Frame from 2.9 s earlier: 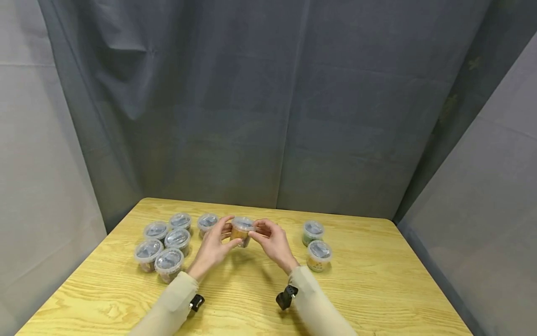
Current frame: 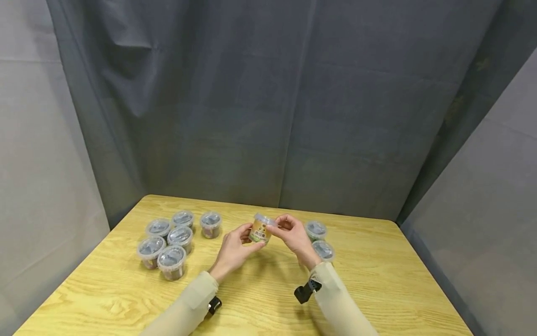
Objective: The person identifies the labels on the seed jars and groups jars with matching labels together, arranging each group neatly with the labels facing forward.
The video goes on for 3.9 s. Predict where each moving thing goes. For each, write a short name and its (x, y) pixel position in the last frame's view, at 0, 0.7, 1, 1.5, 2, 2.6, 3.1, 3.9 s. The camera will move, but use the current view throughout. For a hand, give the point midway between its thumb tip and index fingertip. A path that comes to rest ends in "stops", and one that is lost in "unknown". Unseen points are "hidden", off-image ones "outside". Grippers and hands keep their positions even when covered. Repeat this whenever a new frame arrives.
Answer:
seed jar with orange label: (261, 230) (275, 236) (281, 238) (290, 245) (292, 250) stops
left hand: (269, 231) (281, 224) (289, 229) (295, 243) (297, 251) (297, 251) (296, 251) (280, 236)
right hand: (279, 224) (290, 231) (296, 235) (303, 246) (306, 253) (306, 254) (303, 250) (284, 238)

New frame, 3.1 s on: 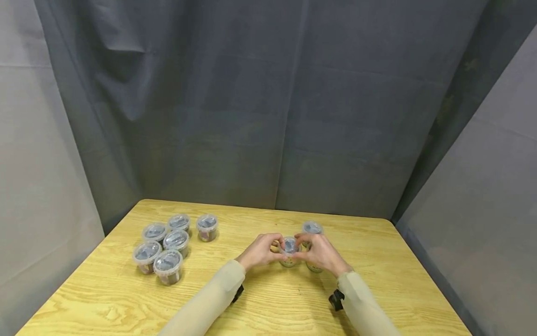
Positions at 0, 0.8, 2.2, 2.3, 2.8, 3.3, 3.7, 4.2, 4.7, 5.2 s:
seed jar with purple label: (207, 228) (207, 228) (207, 228) (207, 228) (209, 227) (211, 228) (224, 228) (236, 229) (246, 230) (254, 223)
left hand: (293, 252) (276, 237) (220, 224) (219, 224) (218, 226) (224, 229) (233, 229) (244, 230) (253, 226) (257, 224)
right hand: (300, 250) (281, 239) (234, 234) (231, 231) (228, 227) (235, 229) (240, 226) (248, 228) (261, 227) (272, 223)

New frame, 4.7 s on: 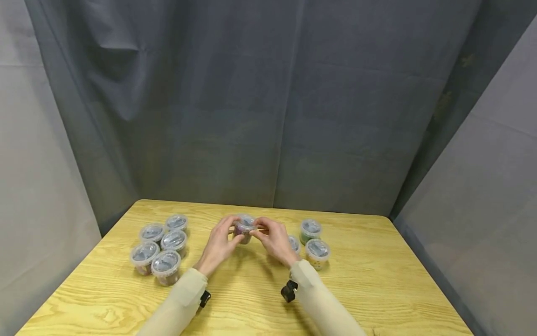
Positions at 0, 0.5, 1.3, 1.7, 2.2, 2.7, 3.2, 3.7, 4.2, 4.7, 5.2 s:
seed jar with purple label: (244, 230) (253, 223) (256, 224) (259, 225) (258, 223) (259, 223) (260, 223) (261, 224) (265, 228) (268, 228) (271, 228)
left hand: (252, 225) (256, 223) (260, 227) (263, 228) (264, 226) (265, 227) (265, 227) (267, 227) (271, 232) (274, 232) (278, 234)
right hand: (260, 227) (271, 222) (275, 224) (277, 224) (277, 221) (279, 221) (279, 223) (280, 222) (282, 225) (284, 224) (287, 224)

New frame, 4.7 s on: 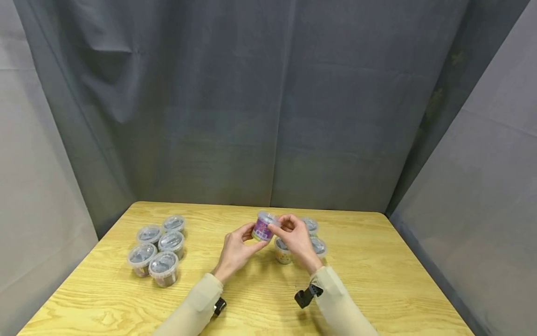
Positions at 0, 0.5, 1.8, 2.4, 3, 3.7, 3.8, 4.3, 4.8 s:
seed jar with purple label: (265, 227) (267, 227) (304, 248) (315, 266) (321, 277) (324, 279) stops
left hand: (271, 231) (275, 233) (306, 244) (318, 261) (323, 276) (326, 278) (326, 278) (326, 277) (313, 262)
right hand: (281, 223) (284, 223) (318, 245) (332, 261) (340, 275) (343, 278) (343, 278) (342, 276) (333, 253)

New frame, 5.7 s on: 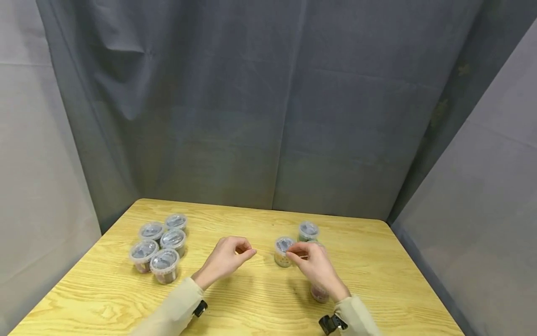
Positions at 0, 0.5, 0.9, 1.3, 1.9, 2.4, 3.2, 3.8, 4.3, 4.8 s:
seed jar with purple label: (164, 266) (164, 266) (164, 266) (164, 266) (166, 266) (166, 266) (182, 262) (217, 254) (235, 246) (248, 240)
left hand: (263, 251) (238, 249) (216, 246) (194, 248) (180, 259) (177, 269) (193, 263) (223, 256) (241, 246) (255, 235)
right hand: (293, 250) (264, 253) (242, 258) (219, 263) (195, 262) (187, 265) (201, 257) (231, 250) (249, 243) (266, 234)

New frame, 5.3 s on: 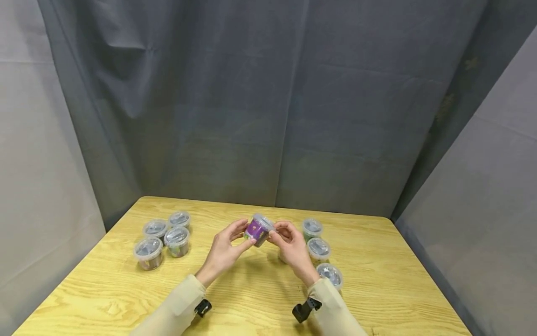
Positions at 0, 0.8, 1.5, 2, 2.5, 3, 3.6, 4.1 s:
seed jar with purple label: (258, 230) (261, 229) (262, 230) (264, 229) (263, 231) (266, 232) (279, 248) (290, 265)
left hand: (260, 228) (264, 232) (267, 233) (267, 232) (268, 234) (270, 235) (282, 236) (291, 263)
right hand: (279, 229) (279, 230) (282, 230) (284, 230) (284, 229) (286, 229) (295, 245) (306, 264)

